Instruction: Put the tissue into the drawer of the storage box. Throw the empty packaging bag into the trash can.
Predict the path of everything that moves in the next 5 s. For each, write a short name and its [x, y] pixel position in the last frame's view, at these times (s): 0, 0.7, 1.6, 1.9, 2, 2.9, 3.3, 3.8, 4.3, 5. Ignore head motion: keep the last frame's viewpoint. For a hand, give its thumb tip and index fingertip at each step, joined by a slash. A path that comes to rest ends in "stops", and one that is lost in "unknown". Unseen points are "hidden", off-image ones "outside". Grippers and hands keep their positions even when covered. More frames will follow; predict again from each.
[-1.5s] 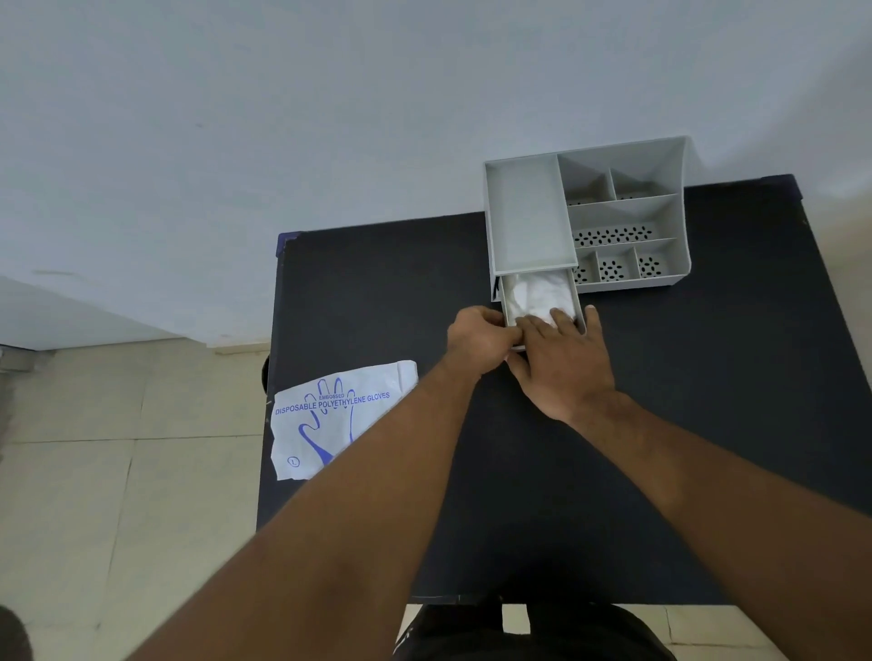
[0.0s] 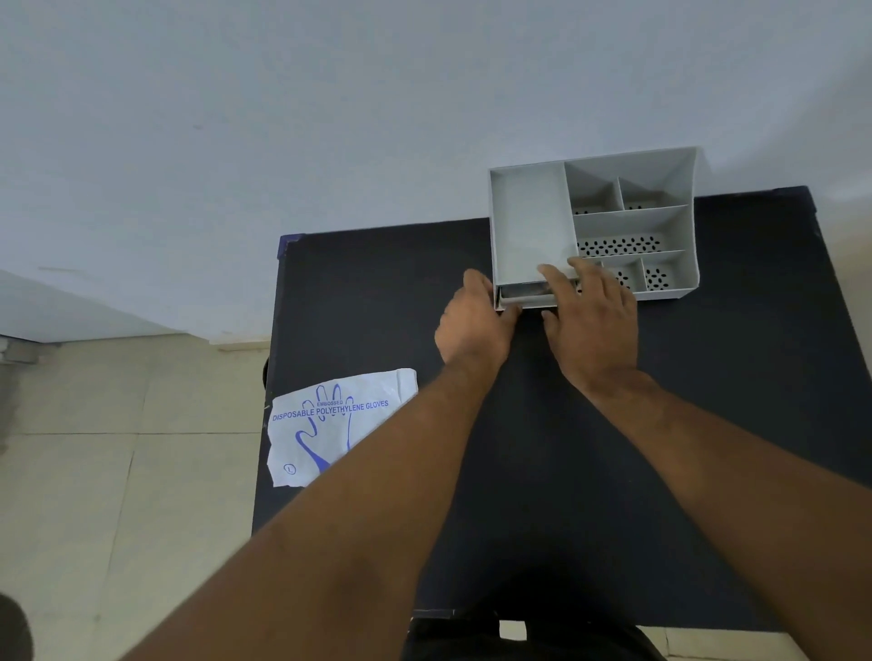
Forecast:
white glove packaging bag with blue print: [338, 423] [338, 423] [342, 434] [346, 432] [343, 432] [259, 422] [217, 433] [90, 441] [130, 405] [251, 375]
left hand: [516, 305]/[489, 292] [504, 288]/[499, 270] [420, 377]/[397, 353] [347, 434]/[302, 408] [346, 449]/[297, 423] [245, 399]/[253, 407] [193, 430]/[218, 419] [98, 438]/[109, 433] [115, 410]/[129, 414] [228, 377]/[232, 374]
right hand: [552, 314]/[551, 267] [556, 289]/[555, 274] [438, 389]/[435, 349] [379, 431]/[393, 384] [366, 437]/[383, 393] [253, 429]/[244, 393] [204, 411]/[205, 405] [69, 467]/[52, 438] [140, 408]/[142, 392] [256, 374]/[260, 368]

